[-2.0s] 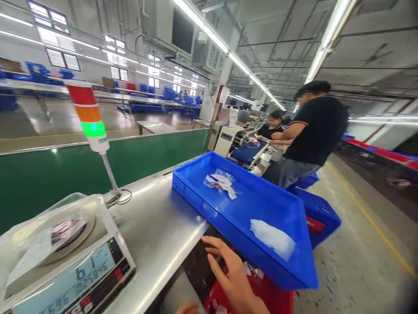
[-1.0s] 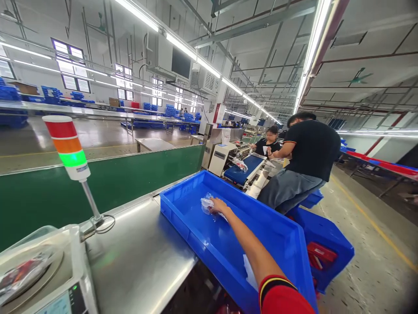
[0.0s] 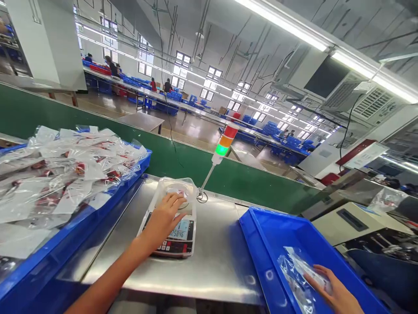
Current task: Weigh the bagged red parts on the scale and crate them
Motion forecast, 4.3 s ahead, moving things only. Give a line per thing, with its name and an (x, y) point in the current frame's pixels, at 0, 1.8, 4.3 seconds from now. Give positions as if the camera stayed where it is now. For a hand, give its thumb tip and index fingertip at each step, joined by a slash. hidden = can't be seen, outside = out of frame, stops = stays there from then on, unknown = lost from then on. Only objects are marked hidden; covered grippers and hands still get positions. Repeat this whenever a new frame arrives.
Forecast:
clear bag of red parts: (308, 272) (180, 194) hidden
left hand: (184, 212)/(189, 205) (175, 201)/(177, 195) (173, 206)/(182, 196)

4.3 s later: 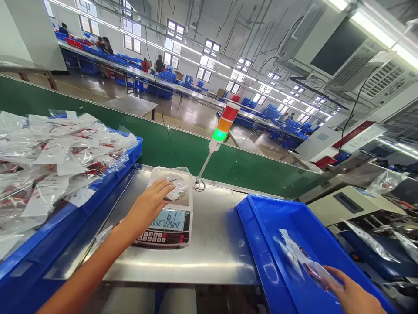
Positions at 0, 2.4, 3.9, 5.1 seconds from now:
clear bag of red parts: (317, 272) (173, 184) hidden hidden
clear bag of red parts: hidden (285, 226) (177, 187) (126, 153)
clear bag of red parts: hidden hidden (290, 255) (185, 181)
left hand: (166, 199)/(176, 189) (166, 186)/(168, 188) (171, 193)/(173, 192) (111, 152)/(110, 152)
right hand: (324, 269)/(321, 273) (290, 233)/(285, 229) (292, 268)/(289, 265) (195, 189)/(186, 183)

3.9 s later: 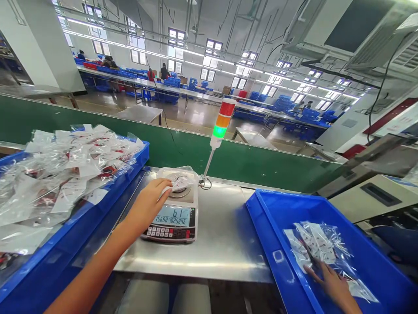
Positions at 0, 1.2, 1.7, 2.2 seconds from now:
clear bag of red parts: (178, 182) (129, 154) hidden hidden
clear bag of red parts: (307, 253) (187, 178) (175, 181) (175, 181)
left hand: (171, 188)/(175, 187) (116, 154)/(116, 154) unknown
right hand: (309, 266)/(307, 263) (197, 184)/(187, 179) (247, 212)/(240, 204) (292, 254)/(292, 241)

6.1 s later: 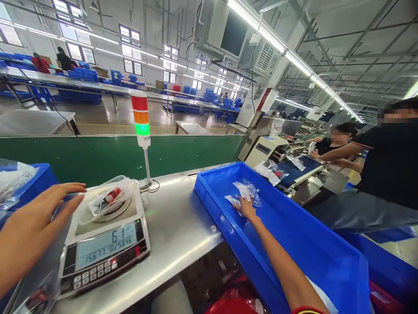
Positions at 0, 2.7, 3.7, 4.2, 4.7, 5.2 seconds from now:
clear bag of red parts: (110, 199) (110, 199) (118, 194) outside hidden hidden
clear bag of red parts: hidden (242, 207) (213, 185) (93, 199) (94, 206) (116, 191)
clear bag of red parts: hidden hidden hidden hidden (153, 187) (180, 222)
right hand: (234, 205)/(238, 198) (246, 208)/(250, 199) (213, 188)/(217, 175) (120, 187)/(110, 180) (151, 186)/(157, 176) (181, 210)/(176, 211)

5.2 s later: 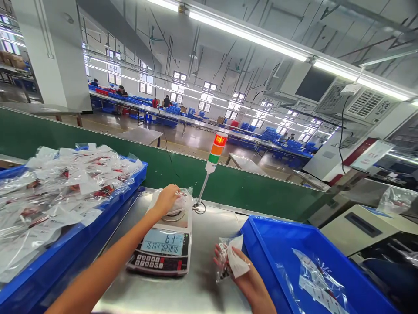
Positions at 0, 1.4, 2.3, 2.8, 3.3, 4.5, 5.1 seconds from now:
clear bag of red parts: (229, 258) (175, 202) (181, 198) (147, 174) hidden hidden hidden
clear bag of red parts: hidden (307, 267) (302, 250) (188, 199) (166, 203) (156, 178) hidden
clear bag of red parts: hidden hidden hidden hidden (217, 225) (180, 198) (173, 205)
left hand: (179, 195)/(181, 195) (154, 205)/(156, 200) (177, 197)/(179, 196) (138, 174)/(140, 173) unknown

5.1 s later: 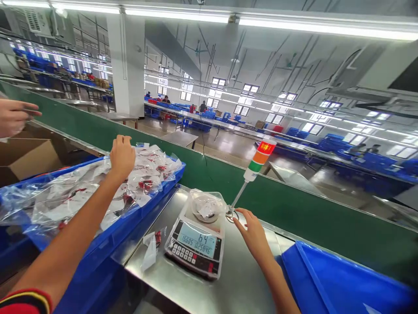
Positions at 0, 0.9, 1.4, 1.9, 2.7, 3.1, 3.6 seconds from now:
clear bag of red parts: (206, 208) (206, 208) (206, 208) (206, 208) (194, 188) hidden hidden
clear bag of red parts: hidden hidden outside outside (221, 194) (209, 201) (209, 201)

